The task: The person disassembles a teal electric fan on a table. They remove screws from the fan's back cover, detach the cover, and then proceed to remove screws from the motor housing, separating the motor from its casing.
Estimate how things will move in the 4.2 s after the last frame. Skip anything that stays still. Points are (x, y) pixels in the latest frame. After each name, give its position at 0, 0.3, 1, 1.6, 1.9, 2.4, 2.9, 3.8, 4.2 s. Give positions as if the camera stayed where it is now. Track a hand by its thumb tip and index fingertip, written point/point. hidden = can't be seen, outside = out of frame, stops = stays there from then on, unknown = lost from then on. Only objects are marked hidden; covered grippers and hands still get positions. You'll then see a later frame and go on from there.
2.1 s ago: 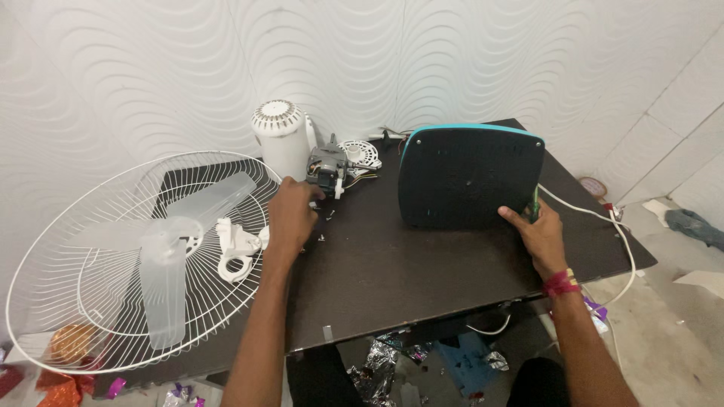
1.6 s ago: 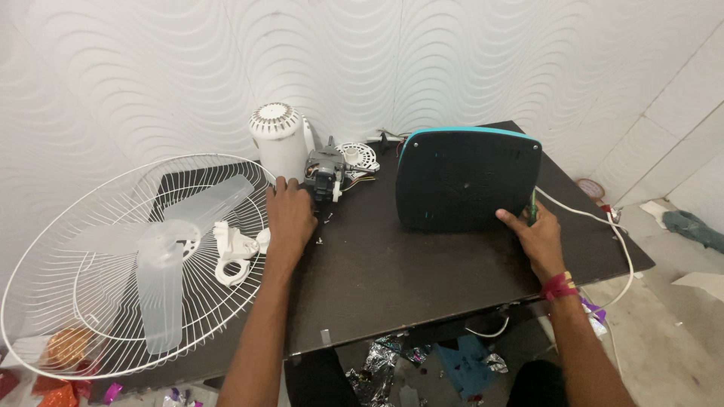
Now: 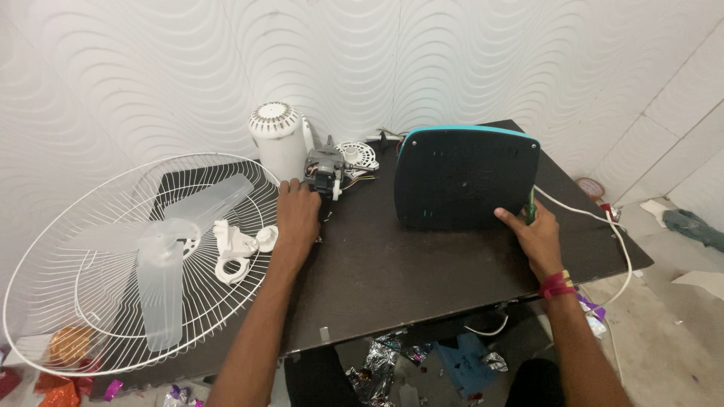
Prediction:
teal fan base with black bottom plate: (466, 179) (467, 179) (469, 179) (468, 181) (469, 180) (469, 180) (469, 180) (479, 186) (483, 187)
green-handled screwdriver: (531, 207) (531, 207) (534, 206) (533, 208) (539, 205) (496, 218) (443, 232) (451, 227) (451, 232)
small silver screw: hidden hidden (422, 244) (418, 235) (416, 230) (413, 223) (423, 229) (427, 231) (427, 233)
left hand: (309, 214)/(311, 207) (328, 210)/(328, 201) (399, 221)/(392, 216) (407, 253)/(426, 246) (413, 238)/(419, 233) (416, 219)/(410, 214) (420, 225)/(419, 223) (413, 219)/(408, 204) (421, 223)/(415, 203)
right hand: (497, 212)/(508, 206) (497, 212)/(510, 207) (500, 212)/(512, 203) (499, 213)/(511, 204) (501, 208)/(536, 193) (487, 216)/(489, 213) (427, 235)/(426, 226) (430, 237)/(432, 228) (432, 237)/(434, 230)

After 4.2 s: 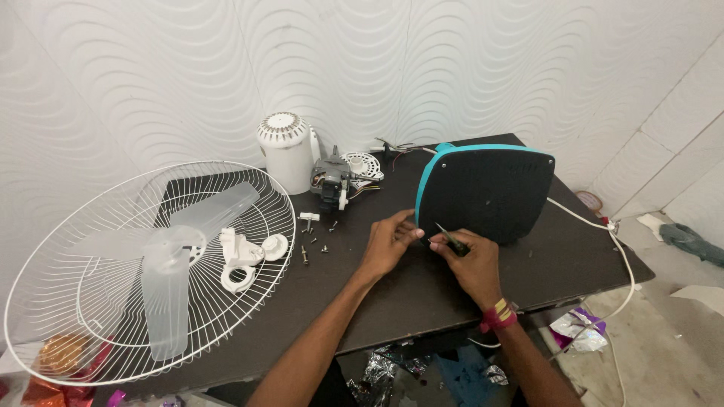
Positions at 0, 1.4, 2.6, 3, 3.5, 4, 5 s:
green-handled screwdriver: (452, 240) (435, 255) (439, 254) (466, 252) (463, 280) (460, 276) (459, 274)
left hand: (422, 230)/(416, 210) (427, 239)/(420, 222) (426, 246)/(421, 223) (430, 245)/(420, 221) (432, 252)/(421, 214) (432, 252)/(420, 221) (430, 253)/(417, 227)
right hand: (434, 245)/(435, 238) (437, 252)/(443, 249) (436, 251)/(443, 253) (467, 261)/(473, 252) (466, 283)/(469, 277) stops

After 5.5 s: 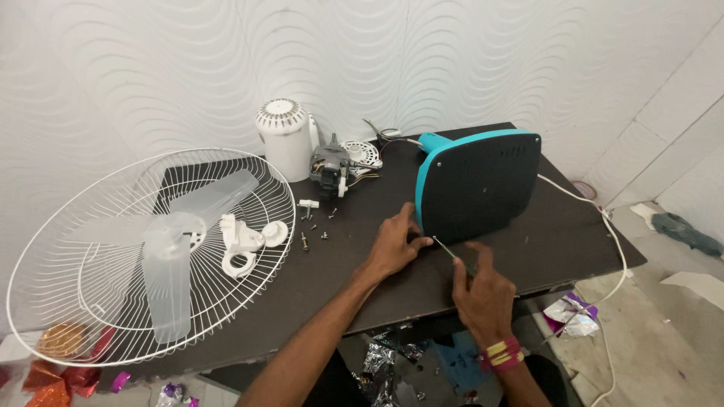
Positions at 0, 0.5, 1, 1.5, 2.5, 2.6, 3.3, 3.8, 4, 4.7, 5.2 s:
green-handled screwdriver: (457, 260) (459, 259) (457, 261) (456, 257) (451, 251) (449, 250) (446, 253) (446, 251) (453, 253) (445, 253) (449, 248)
small silver screw: (434, 237) (436, 234) (438, 232) (436, 234) (435, 234) (435, 235) (433, 235) (432, 235) (432, 235) (431, 236) (420, 228)
right hand: (460, 263)/(472, 252) (460, 265)/(467, 256) (455, 263)/(465, 257) (451, 263)/(465, 254) (458, 252)/(468, 259) (455, 256)/(466, 262) (450, 259)/(457, 264) (455, 252)/(452, 269) (454, 259)/(464, 258) (455, 253)/(449, 278) (460, 251)/(449, 264)

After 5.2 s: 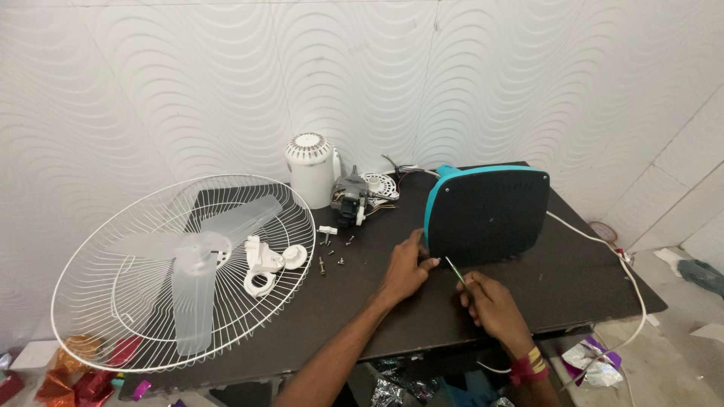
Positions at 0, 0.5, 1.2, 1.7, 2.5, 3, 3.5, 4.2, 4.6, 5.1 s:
teal fan base with black bottom plate: (486, 215) (477, 212) (477, 212) (477, 212) (471, 213) (460, 208) (448, 205) (433, 196) stops
green-handled screwdriver: (459, 276) (464, 277) (472, 275) (472, 274) (540, 248) (510, 244) (506, 241) (516, 248) (507, 252) (504, 251)
small silver screw: (352, 237) (360, 235) (373, 232) (450, 266) hidden hidden hidden (487, 244) (478, 247) (479, 246)
left hand: (437, 260)/(426, 228) (363, 242)/(353, 224) (383, 232)/(378, 230) (453, 266)/(446, 260) (428, 258)/(400, 241) (406, 233)/(396, 218) (426, 247)/(411, 223) (430, 239)/(424, 251) (430, 237)/(426, 246) (431, 239)/(413, 244)
right hand: (470, 280)/(459, 292) (457, 285)/(458, 287) (451, 284)/(458, 278) (450, 273)/(456, 257) (522, 252)/(523, 251) (494, 252)/(493, 248) (484, 249)/(484, 247) (493, 249)/(493, 241) (483, 253)/(483, 245) (481, 249)/(484, 245)

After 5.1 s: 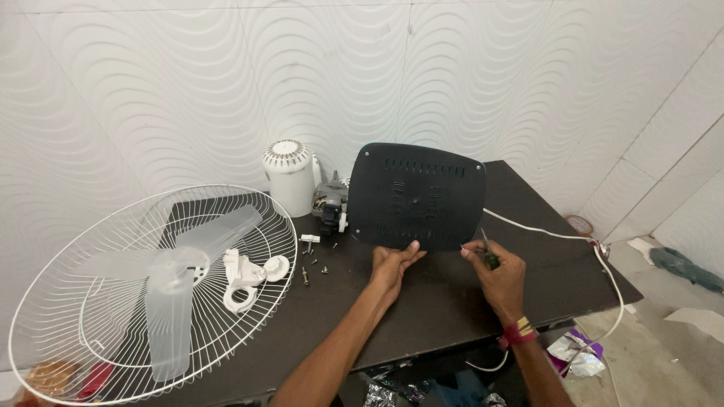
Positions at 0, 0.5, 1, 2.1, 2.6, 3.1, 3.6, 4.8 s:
teal fan base with black bottom plate: (416, 198) (420, 200) (428, 202) (415, 196) (424, 196) (422, 198) (422, 198) (432, 200)
green-handled screwdriver: (488, 251) (481, 254) (468, 252) (487, 264) (485, 274) stops
left hand: (415, 243)/(398, 248) (418, 245)/(415, 258) (423, 250)/(397, 238) (414, 241)/(413, 241) (418, 242)/(414, 244) (417, 243)/(414, 237) (416, 244)/(414, 239) (420, 246)/(410, 232)
right hand: (465, 250)/(468, 246) (466, 250)/(471, 248) (468, 254)/(475, 257) (483, 265)/(490, 253) (480, 272)/(487, 266) (479, 273)/(486, 266) (477, 273)/(484, 266) (477, 267)/(488, 270)

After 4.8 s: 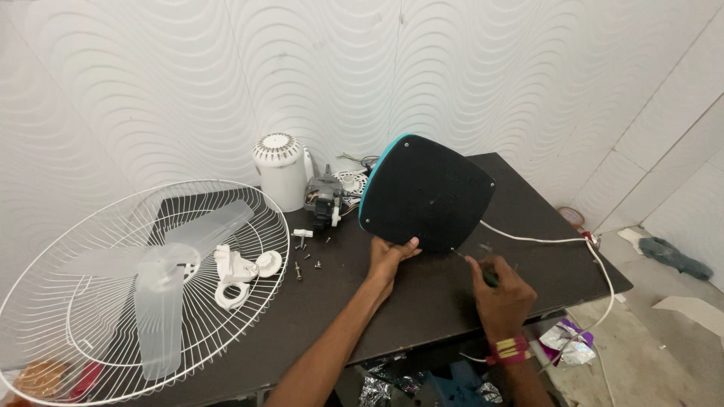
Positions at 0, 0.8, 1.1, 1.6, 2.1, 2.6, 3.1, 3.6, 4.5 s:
green-handled screwdriver: (477, 268) (468, 260) (472, 266) (470, 263) (468, 260) (465, 259) (470, 261) (467, 257) (463, 258)
left hand: (415, 239)/(405, 225) (413, 233)/(405, 229) (414, 235)/(402, 228) (415, 233)/(402, 228) (413, 234)/(400, 227) (412, 233)/(399, 223) (415, 233)/(401, 225) (407, 225)/(398, 223) (405, 225)/(396, 224)
right hand: (472, 260)/(483, 262) (474, 263)/(483, 262) (473, 266)/(484, 268) (468, 269)/(479, 262) (469, 261)/(478, 266) (472, 256)/(470, 273) (470, 265)/(477, 264) (471, 262)/(477, 261) (467, 258)/(471, 281)

